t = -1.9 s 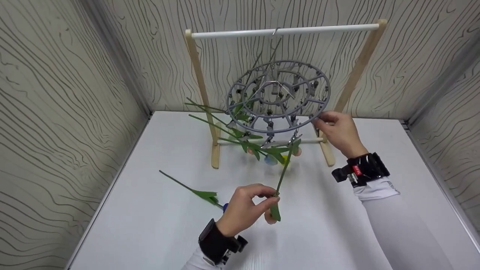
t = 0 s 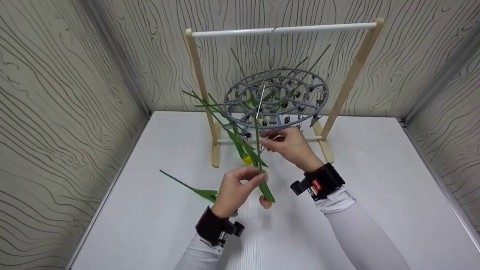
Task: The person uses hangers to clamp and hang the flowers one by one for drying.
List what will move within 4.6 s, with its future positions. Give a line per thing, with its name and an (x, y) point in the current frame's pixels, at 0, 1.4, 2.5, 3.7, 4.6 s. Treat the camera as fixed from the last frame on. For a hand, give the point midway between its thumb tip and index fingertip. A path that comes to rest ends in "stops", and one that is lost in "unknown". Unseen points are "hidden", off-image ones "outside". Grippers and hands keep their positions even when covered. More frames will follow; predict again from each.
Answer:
pink tulip: (260, 167) (243, 151) (244, 141) (255, 138) (261, 137)
left hand: (271, 181) (255, 161) (249, 162) (240, 167) (228, 163)
right hand: (266, 146) (261, 147) (262, 144) (266, 144) (276, 143)

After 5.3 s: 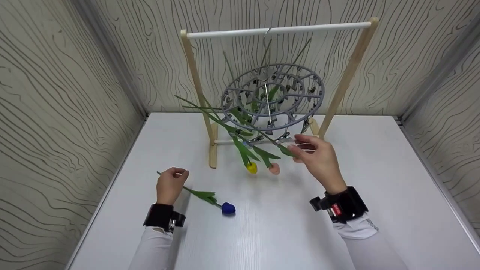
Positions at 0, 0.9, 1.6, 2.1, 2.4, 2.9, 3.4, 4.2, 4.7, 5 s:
dark blue tulip: (196, 193) (196, 194) (198, 196) (211, 177) (223, 170) (249, 170) (269, 172) (277, 171) stops
left hand: (194, 178) (190, 194) (196, 188) (203, 178) (212, 175) (245, 175) (270, 179) (277, 184) stops
right hand: (296, 149) (309, 181) (308, 186) (304, 189) (299, 191) (281, 196) (275, 201) (276, 201) (279, 201) (307, 179)

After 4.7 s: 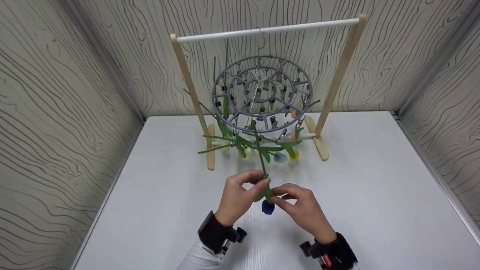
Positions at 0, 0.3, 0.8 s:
right hand: (277, 200) (304, 177) (330, 135)

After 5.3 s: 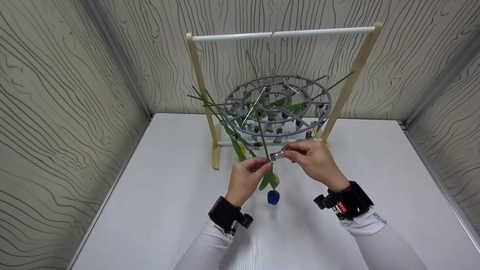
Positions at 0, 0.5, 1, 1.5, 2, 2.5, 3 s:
dark blue tulip: (269, 161) (271, 160) (274, 159) (276, 158) (284, 144) (298, 137) (308, 132)
left hand: (277, 170) (281, 169) (284, 169) (285, 168) (275, 172) (266, 180) (244, 178)
right hand: (288, 159) (289, 158) (290, 156) (289, 156) (298, 146) (311, 137) (320, 128)

